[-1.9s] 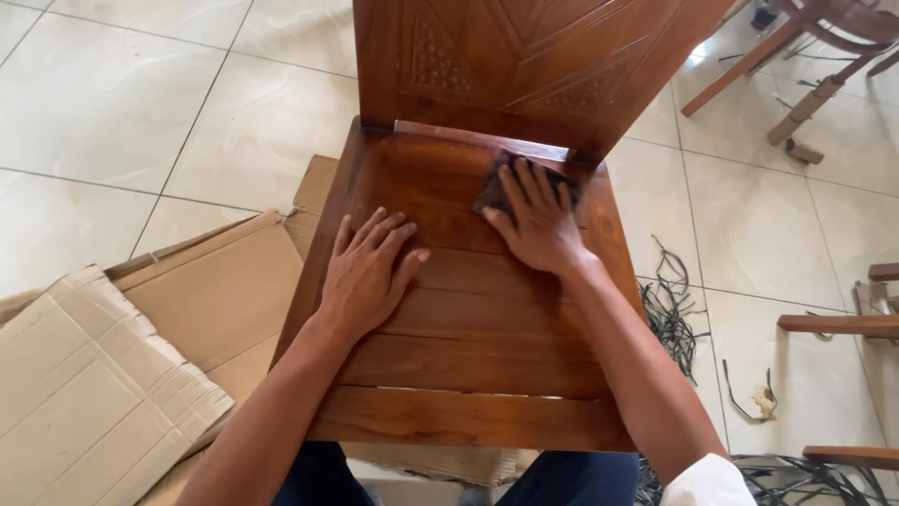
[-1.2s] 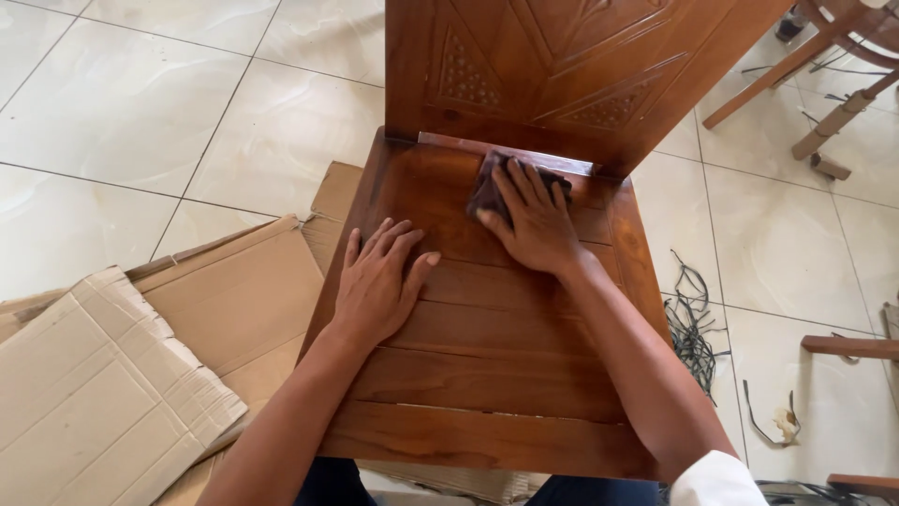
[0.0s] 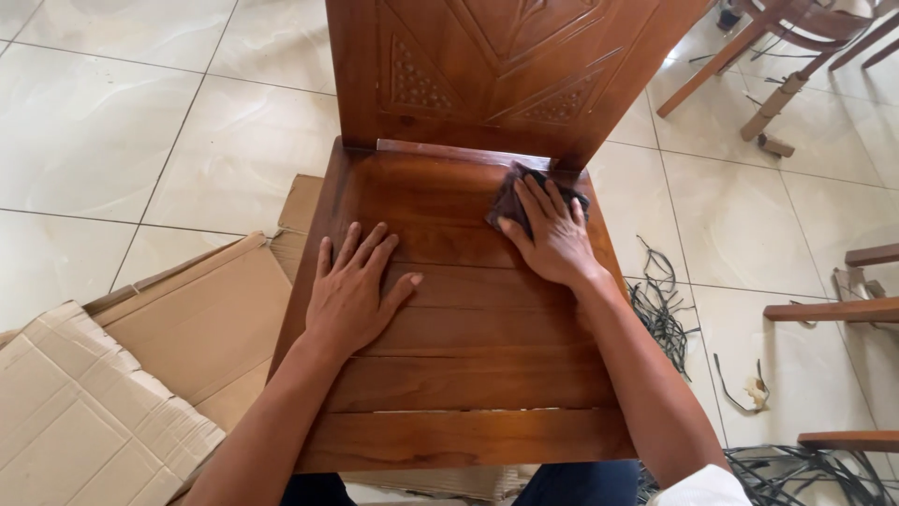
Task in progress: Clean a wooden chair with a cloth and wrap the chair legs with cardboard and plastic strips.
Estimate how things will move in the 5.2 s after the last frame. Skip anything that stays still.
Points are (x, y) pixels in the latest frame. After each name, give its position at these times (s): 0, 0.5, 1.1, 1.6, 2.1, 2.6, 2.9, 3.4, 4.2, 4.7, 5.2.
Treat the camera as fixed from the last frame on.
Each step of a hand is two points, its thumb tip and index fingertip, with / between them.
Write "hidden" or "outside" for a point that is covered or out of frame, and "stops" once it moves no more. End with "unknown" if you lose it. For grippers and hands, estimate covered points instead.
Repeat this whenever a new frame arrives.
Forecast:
dark purple cloth: (531, 200) (564, 228) (551, 230) (543, 223) (554, 217) (547, 228) (543, 225) (533, 205) (383, 192) (545, 189) (694, 106)
left hand: (416, 279)/(390, 235) (416, 278)/(391, 238) (415, 277)/(392, 240) (418, 272)/(395, 232) (419, 274)/(398, 231) (412, 288)/(391, 241) (413, 287)/(391, 245) (423, 283)/(399, 245) (423, 254)/(406, 233) (446, 280)/(433, 251) (472, 226)/(462, 201)
right hand: (505, 225)/(524, 181) (532, 251)/(550, 208) (523, 253)/(543, 209) (518, 250)/(532, 204) (528, 245)/(554, 199) (516, 265)/(548, 208) (517, 255)/(546, 208) (505, 232)/(530, 185) (381, 233)/(370, 175) (523, 217)/(544, 178) (679, 131)/(683, 109)

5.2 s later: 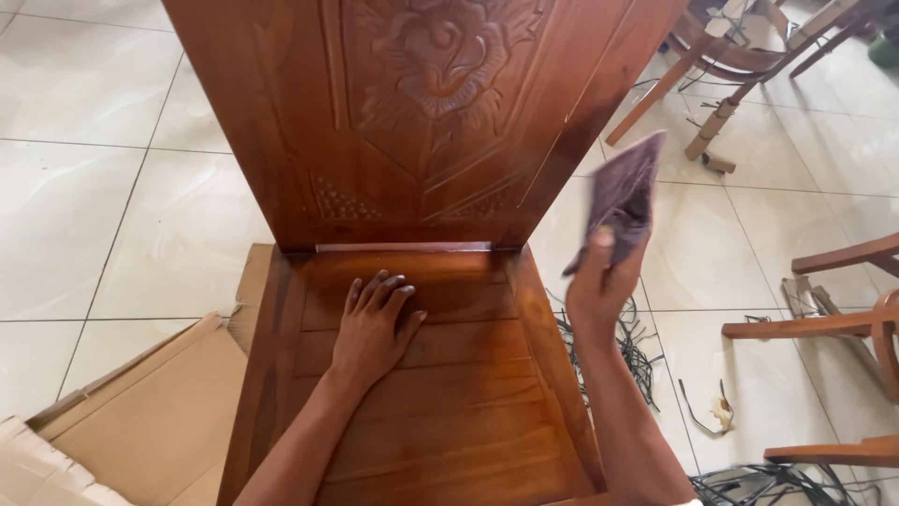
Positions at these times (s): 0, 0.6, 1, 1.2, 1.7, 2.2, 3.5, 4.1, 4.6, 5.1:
dark purple cloth: (618, 201) (522, 185) (498, 214) (510, 183) (439, 198) (397, 202) (569, 65) (507, 72) (443, 56) (349, 44)
left hand: (420, 313)/(409, 287) (422, 311)/(412, 281) (422, 308)/(412, 279) (423, 309)/(412, 281) (424, 313)/(412, 284) (423, 313)/(410, 284) (396, 304)/(366, 255) (374, 291)/(345, 248) (375, 293)/(345, 249) (377, 299)/(350, 252)
right hand: (605, 229)/(611, 200) (491, 220)/(525, 179) (477, 256)/(492, 213) (476, 220)/(508, 178) (423, 235)/(426, 196) (385, 242)/(374, 208) (507, 107)/(575, 56) (448, 121)/(496, 53) (387, 127)/(408, 42) (302, 123)/(296, 37)

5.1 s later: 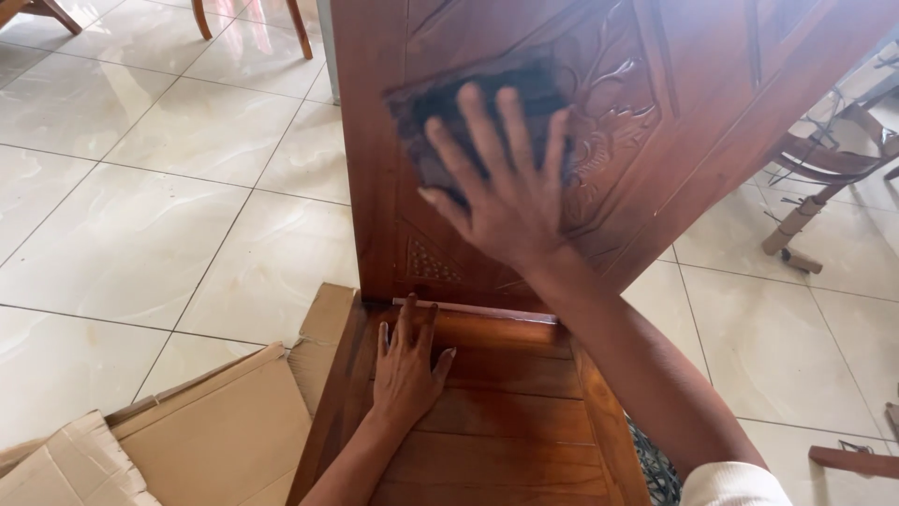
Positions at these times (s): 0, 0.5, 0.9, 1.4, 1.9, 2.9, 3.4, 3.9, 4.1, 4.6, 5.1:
dark purple cloth: (480, 126) (421, 111) (445, 99) (640, 138) outside outside outside outside outside (548, 91) (661, 61)
right hand: (424, 188)/(438, 119) (378, 184)/(370, 122) (395, 183)/(380, 112) (569, 183)/(614, 124) (720, 39)/outside (519, 22)/outside outside outside (335, 116)/outside (469, 166)/(497, 86) (550, 127)/(647, 49)

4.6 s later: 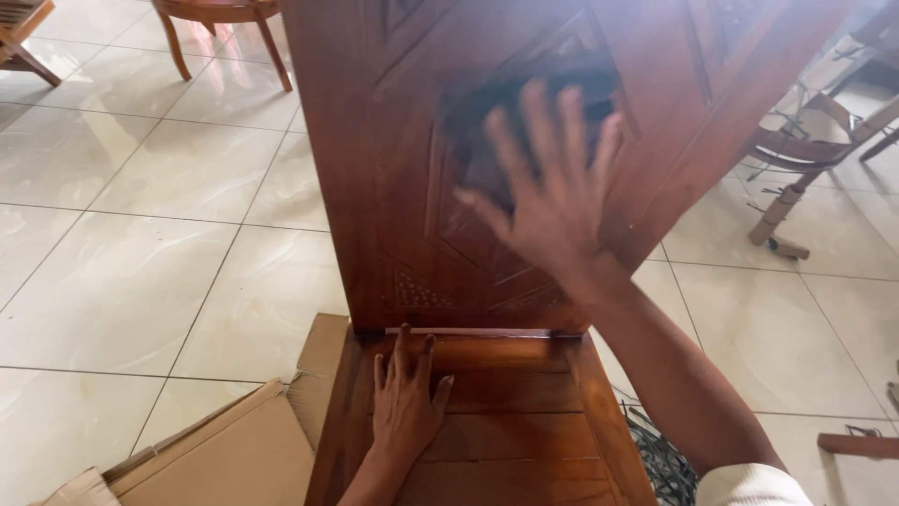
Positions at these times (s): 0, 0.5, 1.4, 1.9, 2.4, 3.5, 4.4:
dark purple cloth: (531, 129) (640, 93) (648, 206) (613, 214) (605, 103) (400, 299) (547, 347)
left hand: (448, 377)/(427, 335) (445, 377)/(425, 332) (444, 375)/(423, 333) (447, 373)/(427, 333) (450, 377)/(428, 335) (449, 368)/(439, 359) (445, 374)/(437, 364)
right hand: (459, 206)/(480, 130) (536, 162)/(625, 83) (594, 246)/(633, 205) (563, 252)/(596, 213) (535, 158)/(595, 94) (408, 326)/(380, 304) (540, 378)/(545, 346)

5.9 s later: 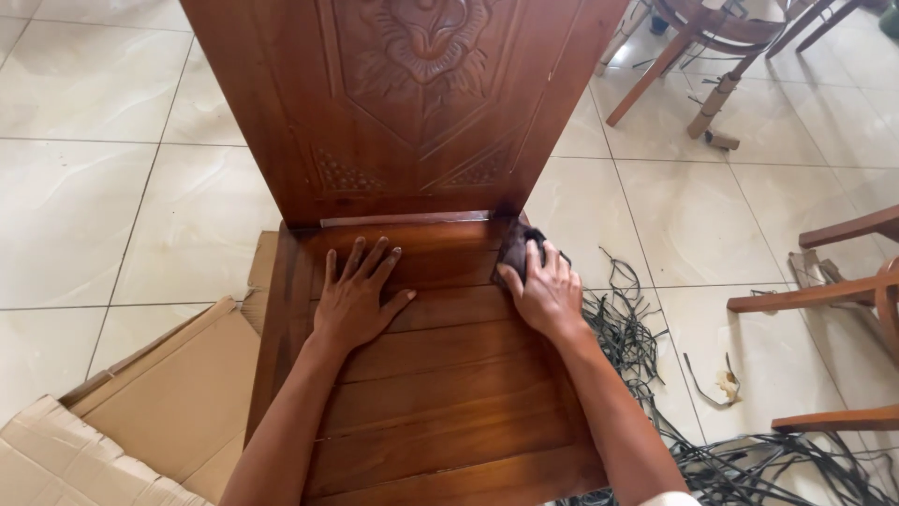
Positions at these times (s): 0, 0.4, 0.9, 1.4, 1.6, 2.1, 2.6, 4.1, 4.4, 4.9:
dark purple cloth: (525, 253) (507, 257) (370, 272) (438, 306) (532, 306) (411, 327) (484, 345) (420, 460) (555, 446) (475, 473)
left hand: (413, 296)/(394, 251) (407, 295)/(390, 255) (327, 299)/(322, 268) (382, 381)/(362, 330) (386, 378)/(366, 330) (377, 367)/(351, 319) (376, 366)/(352, 323) (375, 368)/(367, 345) (438, 476)/(432, 428) outside
right hand: (503, 269)/(533, 240) (469, 280)/(500, 241) (336, 319)/(348, 258) (410, 352)/(425, 289) (494, 336)/(521, 285) (385, 380)/(398, 313) (459, 401)/(467, 331) outside/(405, 430) (516, 500)/(543, 415) outside/(457, 442)

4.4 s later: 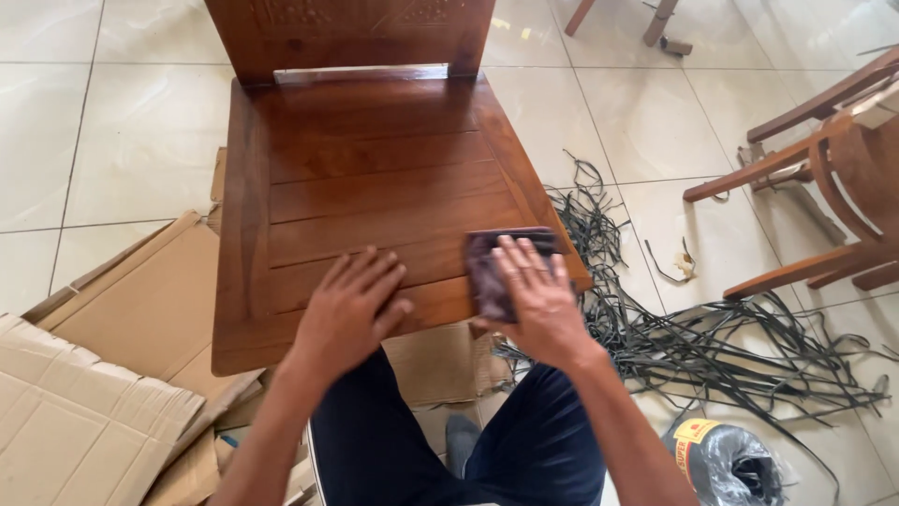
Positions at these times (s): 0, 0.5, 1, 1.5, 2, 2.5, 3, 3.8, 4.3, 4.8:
dark purple cloth: (508, 270) (437, 331) (349, 316) (442, 403) (453, 351) (413, 319) stops
carved wooden chair: (377, 148) (377, 148) (377, 148) (377, 148) (377, 148) (377, 148) (403, 186) (354, 170) (327, 167) (301, 167)
left hand: (404, 305)/(396, 267) (371, 379)/(349, 343) (329, 392)/(283, 368) (359, 381)/(345, 367) (403, 376)/(402, 368) (316, 355)/(250, 355) (315, 327)/(253, 323) (186, 229)/(148, 206) (288, 218)/(222, 226) (259, 229)/(212, 220)
right hand: (477, 328)/(498, 251) (403, 341)/(421, 278) (339, 343)/(318, 290) (452, 387)/(428, 360) (439, 369)/(438, 329) (563, 294)/(575, 285) (594, 242)/(594, 223) (522, 216)/(514, 188) (489, 197)/(471, 193) (454, 198)/(428, 207)

